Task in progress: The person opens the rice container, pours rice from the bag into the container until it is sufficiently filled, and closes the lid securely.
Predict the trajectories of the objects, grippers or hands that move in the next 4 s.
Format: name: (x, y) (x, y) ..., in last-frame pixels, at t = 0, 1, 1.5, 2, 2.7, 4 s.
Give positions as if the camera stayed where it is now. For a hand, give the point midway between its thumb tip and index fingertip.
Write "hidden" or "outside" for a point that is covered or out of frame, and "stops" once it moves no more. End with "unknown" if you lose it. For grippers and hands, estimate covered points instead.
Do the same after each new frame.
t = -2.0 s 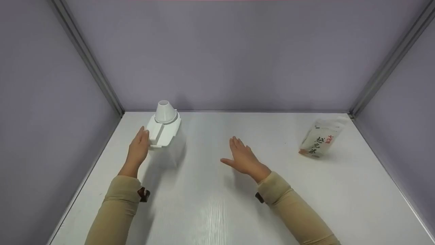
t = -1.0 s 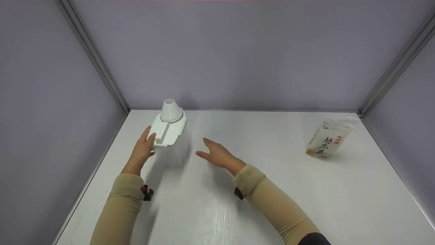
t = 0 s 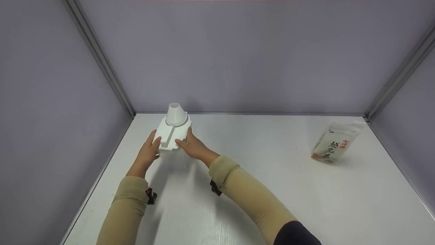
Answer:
clear rice container with white lid and cup cap: (175, 135) (175, 136) (177, 137) (182, 138) (189, 140) (209, 142)
left hand: (157, 132) (159, 133) (161, 135) (168, 136) (175, 138) (196, 141)
right hand: (182, 132) (183, 136) (186, 137) (192, 137) (199, 139) (219, 140)

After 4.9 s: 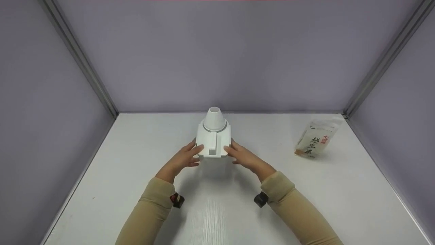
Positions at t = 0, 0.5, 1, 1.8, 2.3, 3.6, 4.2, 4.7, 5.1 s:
clear rice container with white lid and cup cap: (214, 142) (222, 142) (228, 143) (235, 143) (235, 143) (236, 152) (236, 156) (236, 160) (237, 162)
left hand: (199, 141) (208, 141) (214, 141) (221, 141) (221, 142) (220, 151) (220, 155) (220, 158) (220, 160)
right hand: (224, 141) (233, 141) (239, 141) (247, 142) (248, 142) (249, 151) unknown

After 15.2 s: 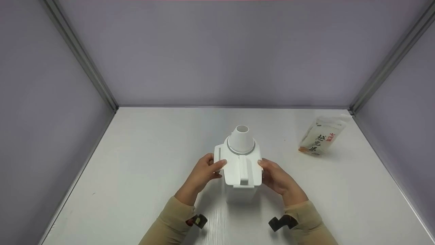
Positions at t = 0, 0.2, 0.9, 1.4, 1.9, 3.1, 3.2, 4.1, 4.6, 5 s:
left hand: (223, 160) (223, 161) (223, 161) (222, 159) (222, 161) (228, 172) (226, 172) (225, 173) (221, 171) (214, 167)
right hand: (253, 163) (253, 163) (255, 160) (257, 158) (259, 156) (251, 147) (252, 147) (258, 141) (261, 146) (266, 151)

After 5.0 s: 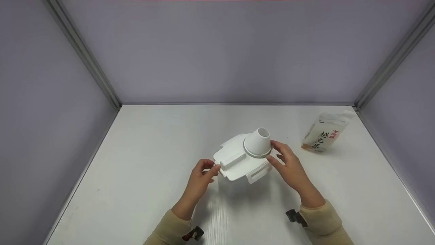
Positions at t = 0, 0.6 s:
right hand: (267, 148) (278, 151)

